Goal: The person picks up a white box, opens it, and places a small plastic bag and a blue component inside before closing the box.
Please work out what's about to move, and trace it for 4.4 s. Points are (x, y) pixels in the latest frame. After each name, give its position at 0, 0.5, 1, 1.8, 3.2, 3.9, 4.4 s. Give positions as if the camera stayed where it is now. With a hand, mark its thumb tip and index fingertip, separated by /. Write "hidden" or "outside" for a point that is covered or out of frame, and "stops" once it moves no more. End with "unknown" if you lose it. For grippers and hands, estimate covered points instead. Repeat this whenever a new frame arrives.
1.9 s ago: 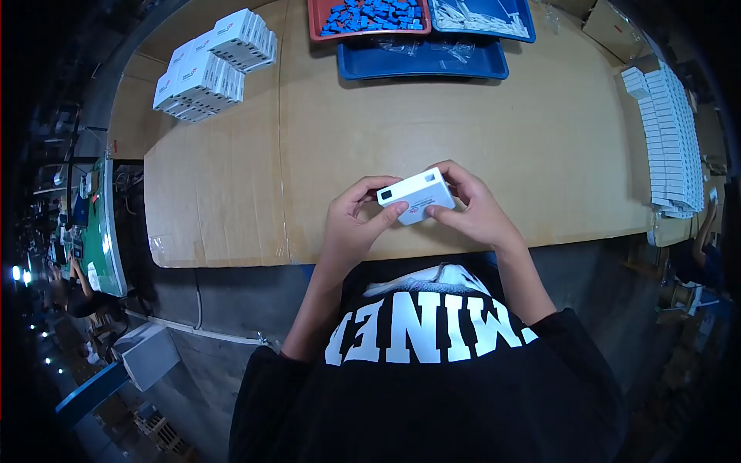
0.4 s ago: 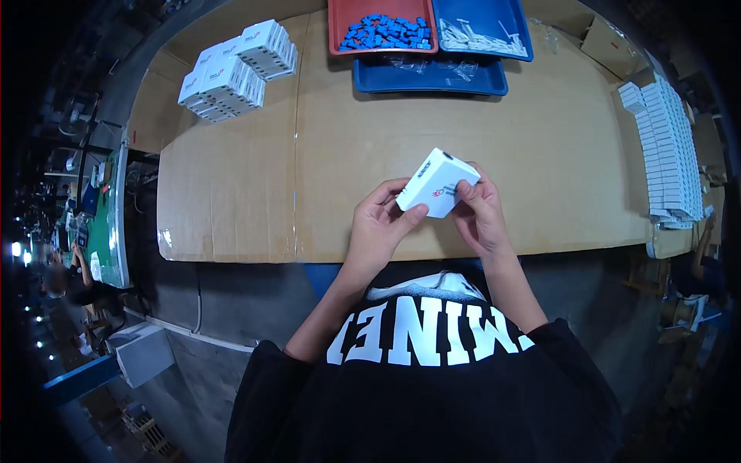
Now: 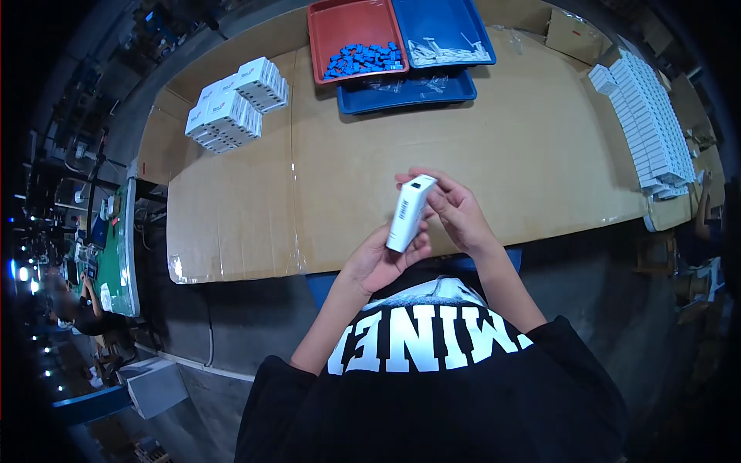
small white box: (410, 212) (421, 218) (543, 207) (607, 107) (610, 92) stops
left hand: (393, 216)/(422, 212) (425, 243)/(408, 215) (461, 238)/(461, 225) (543, 193)/(541, 162) (539, 194)/(535, 163) (515, 190)/(519, 179) (288, 226)/(293, 219)
right hand: (429, 192)/(415, 175) (423, 241)/(436, 199) (559, 213)/(560, 193) (604, 102)/(621, 111) (601, 94)/(616, 100) (522, 221)/(528, 240) (448, 195)/(461, 210)

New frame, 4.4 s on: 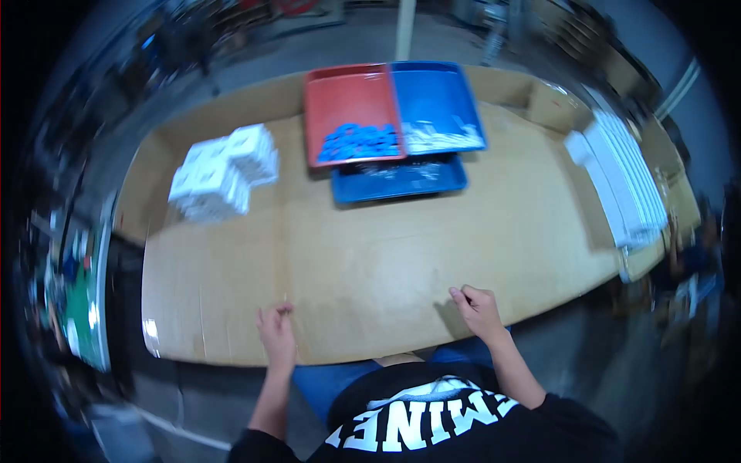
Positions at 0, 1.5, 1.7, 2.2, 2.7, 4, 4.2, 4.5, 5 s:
small white box: (247, 140) (240, 137) (239, 130) (361, 224) (443, 267) (400, 315) (406, 314) (406, 305) (407, 298)
left hand: (281, 318)/(286, 311) (222, 304)/(210, 293) (222, 304)/(210, 294) (224, 305)/(212, 297) (410, 274)/(407, 260) (384, 316)/(407, 301) (394, 312)/(413, 298) (392, 304)/(411, 291) (427, 324)/(378, 282)
right hand: (448, 294)/(460, 306) (237, 152)/(231, 117) (231, 161)/(237, 113) (380, 241)/(377, 199) (445, 318)/(478, 248) (400, 362)/(399, 304) (417, 361)/(405, 301) (425, 352)/(401, 293) (443, 308)/(406, 281)

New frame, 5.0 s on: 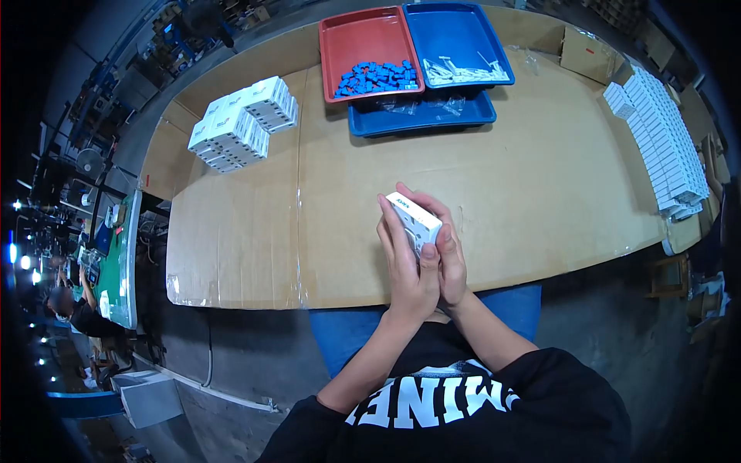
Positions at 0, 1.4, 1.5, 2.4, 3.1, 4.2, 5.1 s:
small white box: (415, 223) (417, 246) (417, 244) (398, 234) (407, 252) (398, 240) (430, 247)
left hand: (429, 246)/(378, 199) (402, 235)/(426, 234) (403, 234)/(426, 233) (392, 239)/(383, 206) (423, 284)/(382, 212) (413, 281)/(376, 211) (388, 242)/(426, 226)
right hand: (450, 227)/(410, 198) (413, 286)/(419, 221) (416, 284)/(420, 219) (407, 267)/(408, 231) (408, 259)/(407, 228) (420, 264)/(413, 225) (438, 286)/(430, 218)

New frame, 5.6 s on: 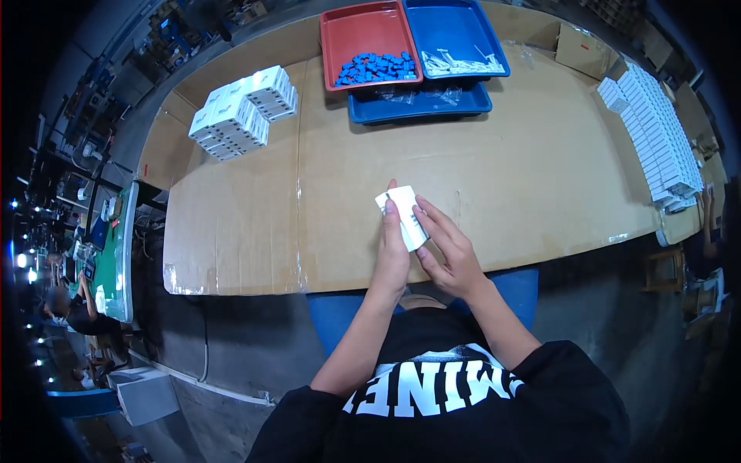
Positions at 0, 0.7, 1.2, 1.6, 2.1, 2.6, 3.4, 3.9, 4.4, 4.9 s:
small white box: (403, 216) (407, 220) (415, 214) (411, 224) (408, 226) (415, 228) (407, 246) (396, 228) (428, 244) (425, 223)
left hand: (381, 201)/(396, 183) (392, 204)/(413, 210) (433, 251)/(389, 178) (400, 228)/(397, 191) (396, 243)/(394, 192) (431, 256)/(397, 192) (400, 262)/(399, 211) (373, 232)/(385, 195) (398, 219)/(438, 215) (422, 224)/(416, 200)
right hand: (419, 247)/(415, 210) (426, 241)/(422, 214) (431, 227)/(425, 208) (416, 257)/(420, 214) (419, 262)/(420, 221) (426, 238)/(413, 221) (414, 259)/(415, 221) (417, 263)/(420, 212) (416, 281)/(423, 215) (449, 217)/(432, 196)

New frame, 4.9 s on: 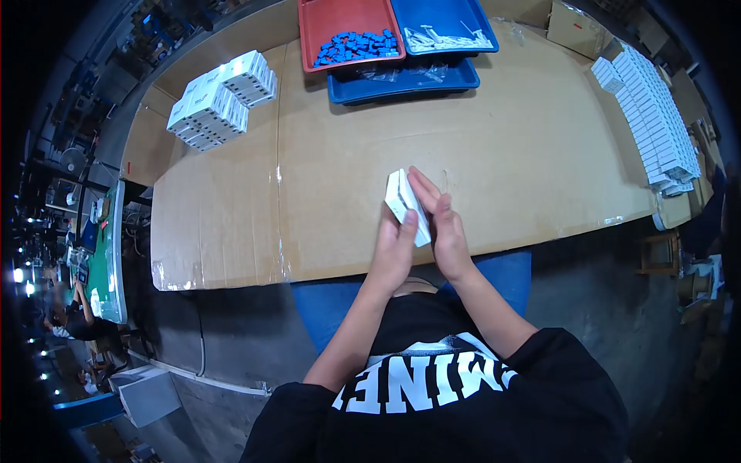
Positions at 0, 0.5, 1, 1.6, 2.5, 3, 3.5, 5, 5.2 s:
small white box: (408, 206) (386, 209) (385, 209) (383, 215) (422, 225) (413, 224) (396, 268) (421, 228) (418, 227)
left hand: (404, 206)/(399, 182) (372, 200)/(393, 195) (380, 198)/(393, 198) (374, 205)/(393, 213) (398, 221)/(416, 180) (386, 245)/(397, 181) (398, 302)/(368, 202) (389, 200)/(432, 196) (388, 198)/(431, 198)
right hand: (432, 199)/(414, 177) (399, 241)/(398, 203) (400, 237)/(398, 205) (399, 240)/(396, 212) (422, 266)/(434, 218) (424, 263)/(429, 217) (435, 255)/(427, 218) (414, 262)/(417, 199) (407, 264)/(413, 198)

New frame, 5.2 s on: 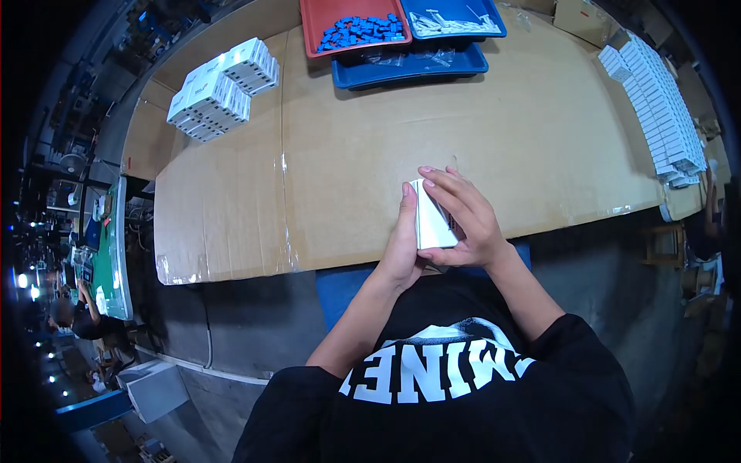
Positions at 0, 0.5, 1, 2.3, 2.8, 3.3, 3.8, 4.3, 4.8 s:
small white box: (432, 214) (432, 204) (407, 197) (417, 208) (401, 205) (400, 202) (401, 214) (397, 214) (419, 226)
left hand: (401, 184)/(443, 184) (437, 210)/(415, 168) (400, 187)/(416, 187) (401, 205)/(384, 168) (377, 217)/(381, 168) (408, 224)/(383, 163) (408, 239)/(385, 178) (393, 235)/(380, 175) (393, 196)/(429, 196)
right hand: (421, 252)/(427, 184) (454, 199)/(435, 175) (422, 225)/(419, 190) (422, 222)/(421, 186) (405, 237)/(408, 193) (430, 209)/(418, 182) (404, 227)/(402, 190) (405, 224)/(402, 191) (408, 261)/(407, 196)

